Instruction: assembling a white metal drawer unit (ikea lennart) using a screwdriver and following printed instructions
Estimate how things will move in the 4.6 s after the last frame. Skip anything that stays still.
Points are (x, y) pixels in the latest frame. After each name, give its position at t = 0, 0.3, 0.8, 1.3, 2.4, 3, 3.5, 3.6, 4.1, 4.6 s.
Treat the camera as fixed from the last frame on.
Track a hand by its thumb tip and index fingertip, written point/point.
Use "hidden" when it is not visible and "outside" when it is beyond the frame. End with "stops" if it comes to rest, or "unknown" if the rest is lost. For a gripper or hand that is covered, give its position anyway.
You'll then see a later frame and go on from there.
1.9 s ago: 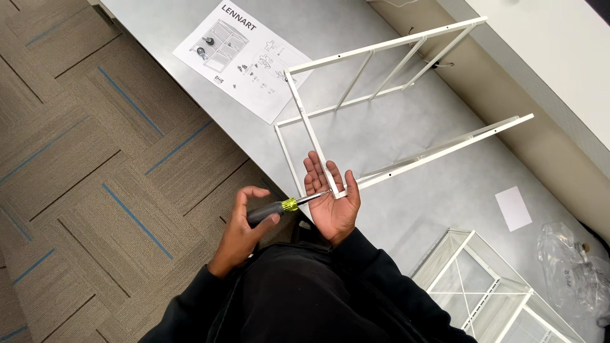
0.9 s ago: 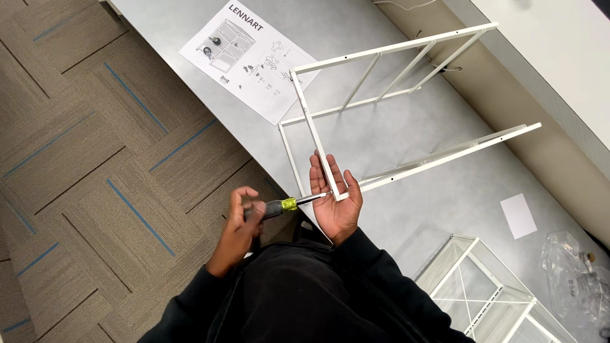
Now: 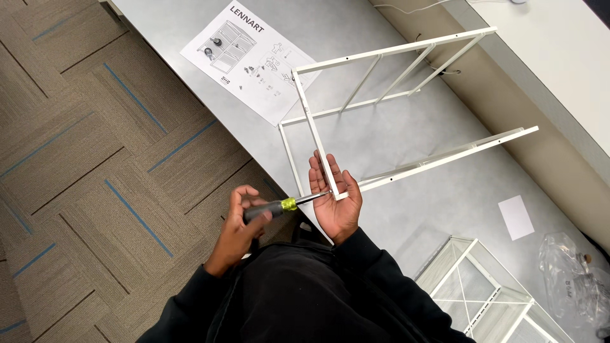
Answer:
screwdriver with black and yellow handle: (286, 205) (286, 204) (285, 204) (286, 213) (207, 220) (182, 212) (199, 201) (201, 198) (221, 220) (252, 217)
white metal drawer unit frame: (390, 126) (390, 126) (389, 125) (388, 127) (387, 119) (387, 119) (387, 119) (392, 126) (397, 171) (406, 175)
small metal screw: (329, 192) (329, 192) (329, 192) (328, 195) (283, 196) hidden hidden hidden hidden hidden
left hand: (273, 216)/(256, 193) (261, 204)/(258, 199) (257, 199)/(261, 203) (263, 208)/(268, 208) (183, 226)/(190, 224) (164, 227)/(169, 224) (181, 214)/(185, 212) (184, 211)/(187, 207) (202, 235)/(204, 225) (231, 232)/(234, 220)

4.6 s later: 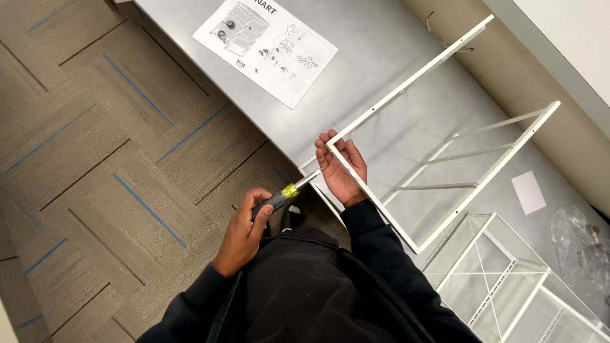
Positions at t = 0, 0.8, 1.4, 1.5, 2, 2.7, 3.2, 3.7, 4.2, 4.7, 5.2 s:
screwdriver with black and yellow handle: (288, 192) (295, 181) (292, 181) (292, 181) (296, 179) (294, 178) (293, 180) (296, 181) (299, 178) (294, 184) (295, 183)
small metal screw: (324, 52) (324, 52) (324, 52) (324, 52) (324, 52) (330, 153) stops
left hand: (269, 207)/(270, 197) (277, 201)/(276, 190) (273, 198)/(271, 186) (274, 198)/(272, 186) (279, 197)/(277, 184) (280, 197)/(276, 185) (273, 194)/(272, 185) (270, 190)/(274, 185) (272, 186)/(282, 186) stops
right hand: (349, 142)/(333, 130) (332, 137)/(328, 132) stops

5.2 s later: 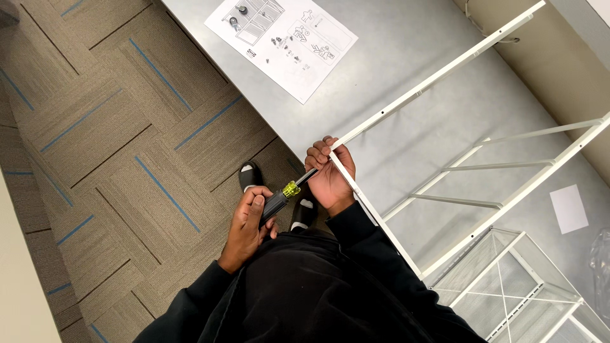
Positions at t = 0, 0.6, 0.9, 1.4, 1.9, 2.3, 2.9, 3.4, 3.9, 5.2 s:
screwdriver with black and yellow handle: (289, 191) (290, 190) (290, 191) (292, 184) stops
left hand: (260, 197)/(272, 195) (260, 197)/(273, 194) (261, 196)/(272, 193) (278, 205)/(263, 187) (269, 189)/(280, 208) (286, 201)/(273, 189) (286, 194)/(281, 184) (275, 182)/(281, 203) (289, 195)/(269, 167) (274, 191)/(263, 171)
right hand: (335, 140)/(331, 144) (335, 140)/(330, 143) (335, 140)/(330, 143) (337, 138)/(334, 141) (341, 138)/(335, 143) (360, 140)/(342, 133) (343, 141)/(338, 133) (342, 141)/(337, 134) (341, 140)/(336, 133) (340, 143)/(332, 136)

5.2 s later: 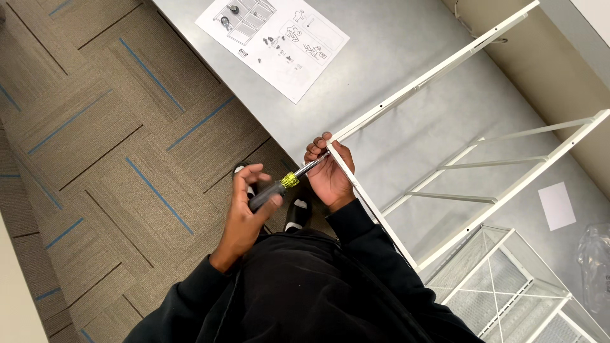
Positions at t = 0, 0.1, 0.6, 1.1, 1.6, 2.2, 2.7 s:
small metal screw: (327, 153) (327, 154) (327, 153) (327, 153) (327, 154) (325, 154) (325, 172)
left hand: (268, 190)/(257, 171) (279, 201)/(258, 170) (279, 200)/(254, 167) (274, 197)/(259, 172) (268, 192)/(268, 177) (279, 202)/(258, 172) (278, 200)/(279, 183)

